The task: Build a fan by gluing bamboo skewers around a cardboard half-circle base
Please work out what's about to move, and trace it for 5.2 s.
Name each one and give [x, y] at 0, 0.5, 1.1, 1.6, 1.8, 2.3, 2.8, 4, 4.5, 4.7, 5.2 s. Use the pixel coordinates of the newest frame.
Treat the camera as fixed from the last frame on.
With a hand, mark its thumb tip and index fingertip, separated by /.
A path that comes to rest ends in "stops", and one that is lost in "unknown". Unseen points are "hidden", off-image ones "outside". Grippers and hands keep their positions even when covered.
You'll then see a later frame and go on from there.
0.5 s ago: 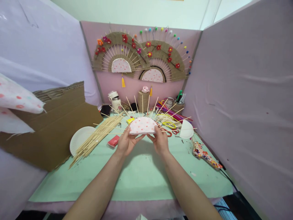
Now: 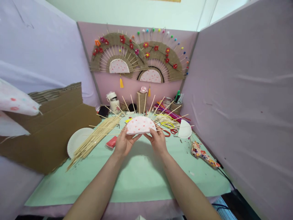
polka-dot half-circle fan with bamboo skewers: [141, 125] [141, 125] [142, 128] [143, 129] [144, 129] [143, 129] [143, 129] [142, 136] [142, 138] [143, 139] [144, 140]
left hand: [128, 126]/[132, 122] [134, 129]/[133, 124] [138, 132]/[135, 125] [139, 132]/[137, 128] [137, 131]/[136, 128] [137, 132]/[136, 129] [138, 133]/[136, 127] [146, 146]/[144, 129] [151, 151]/[146, 132] stops
right hand: [150, 128]/[152, 122] [150, 129]/[153, 122] [146, 131]/[148, 128] [149, 129]/[151, 127] [149, 129]/[151, 126] [149, 129]/[150, 127] [149, 129]/[151, 127] [146, 132]/[154, 118] stops

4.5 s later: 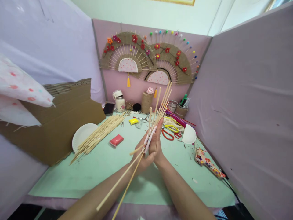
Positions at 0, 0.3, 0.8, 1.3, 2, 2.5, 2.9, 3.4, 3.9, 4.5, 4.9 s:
polka-dot half-circle fan with bamboo skewers: [149, 139] [150, 140] [150, 141] [157, 138] [147, 138] [152, 135] [154, 126] [148, 124] [144, 114] [140, 115] [140, 115]
left hand: [157, 154]/[153, 133] [158, 154]/[154, 135] [158, 154]/[154, 134] [158, 159]/[158, 132] [146, 127]/[146, 130] [149, 119]/[149, 126] [151, 107]/[151, 117] [144, 104]/[144, 115] [142, 95]/[141, 104] [139, 97]/[137, 105] [138, 97]/[138, 105]

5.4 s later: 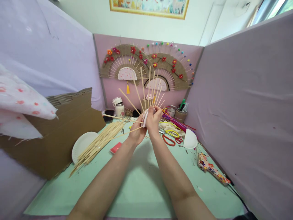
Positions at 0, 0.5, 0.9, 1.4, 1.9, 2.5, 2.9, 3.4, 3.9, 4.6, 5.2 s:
polka-dot half-circle fan with bamboo skewers: [145, 118] [137, 123] [141, 126] [151, 125] [148, 128] [149, 128] [148, 128] [148, 129] [149, 130] [147, 132] [145, 131]
left hand: [144, 113]/[149, 111] [128, 123]/[133, 118] [130, 127]/[134, 122] [139, 132]/[141, 130] [136, 130]/[139, 128] [137, 131]/[140, 128] [136, 129]/[141, 128] [139, 132]/[140, 128] [137, 130]/[141, 130] [137, 130]/[139, 128] [135, 130]/[138, 126]
right hand: [152, 106]/[153, 108] [146, 120]/[146, 119] [152, 128]/[149, 131] [160, 129]/[160, 129] [158, 130]/[157, 130] [160, 129]/[158, 130] [159, 129]/[157, 131] [159, 129]/[157, 130] [156, 130]/[157, 131] [153, 133]/[153, 132] [154, 132]/[153, 132]

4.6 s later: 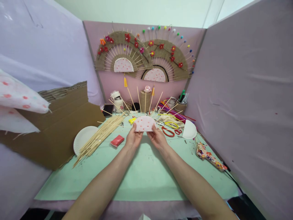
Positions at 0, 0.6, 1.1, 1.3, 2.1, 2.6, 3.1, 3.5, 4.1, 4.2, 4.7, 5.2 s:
right hand: [151, 125]/[152, 124] [152, 124]/[152, 124] [153, 123]/[153, 123] [153, 123]/[153, 123] [153, 123]/[154, 123] [159, 120]/[157, 121] [160, 119]/[156, 122] [152, 124]/[153, 125] [155, 123]/[155, 123] stops

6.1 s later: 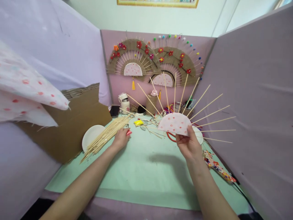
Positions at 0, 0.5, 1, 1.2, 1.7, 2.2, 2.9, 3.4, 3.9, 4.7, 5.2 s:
polka-dot half-circle fan with bamboo skewers: [175, 124] [172, 132] [161, 142] [155, 152] [152, 158] [152, 159] stops
red clay packet: [129, 133] [140, 113] [146, 115] stops
yellow clay packet: [139, 123] [145, 113] [151, 117] stops
left hand: [131, 135]/[131, 130] [144, 117]/[143, 111] [138, 142]/[135, 134] [143, 184]/[146, 177] [147, 176]/[153, 165] [155, 180]/[152, 150] [154, 182]/[152, 154] stops
right hand: [187, 125]/[187, 123] [182, 131]/[183, 130] [174, 142]/[173, 141] [167, 152]/[166, 153] [169, 163]/[166, 166] [149, 181]/[154, 151] [146, 183]/[152, 154] stops

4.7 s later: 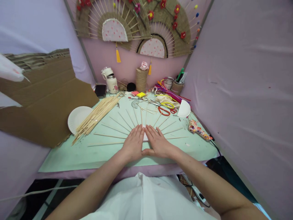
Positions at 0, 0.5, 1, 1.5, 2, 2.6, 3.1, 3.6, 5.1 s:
polka-dot half-circle fan with bamboo skewers: [145, 133] [144, 134] [144, 134] [145, 134] [145, 134] [145, 134] [145, 134] [144, 133] [134, 116]

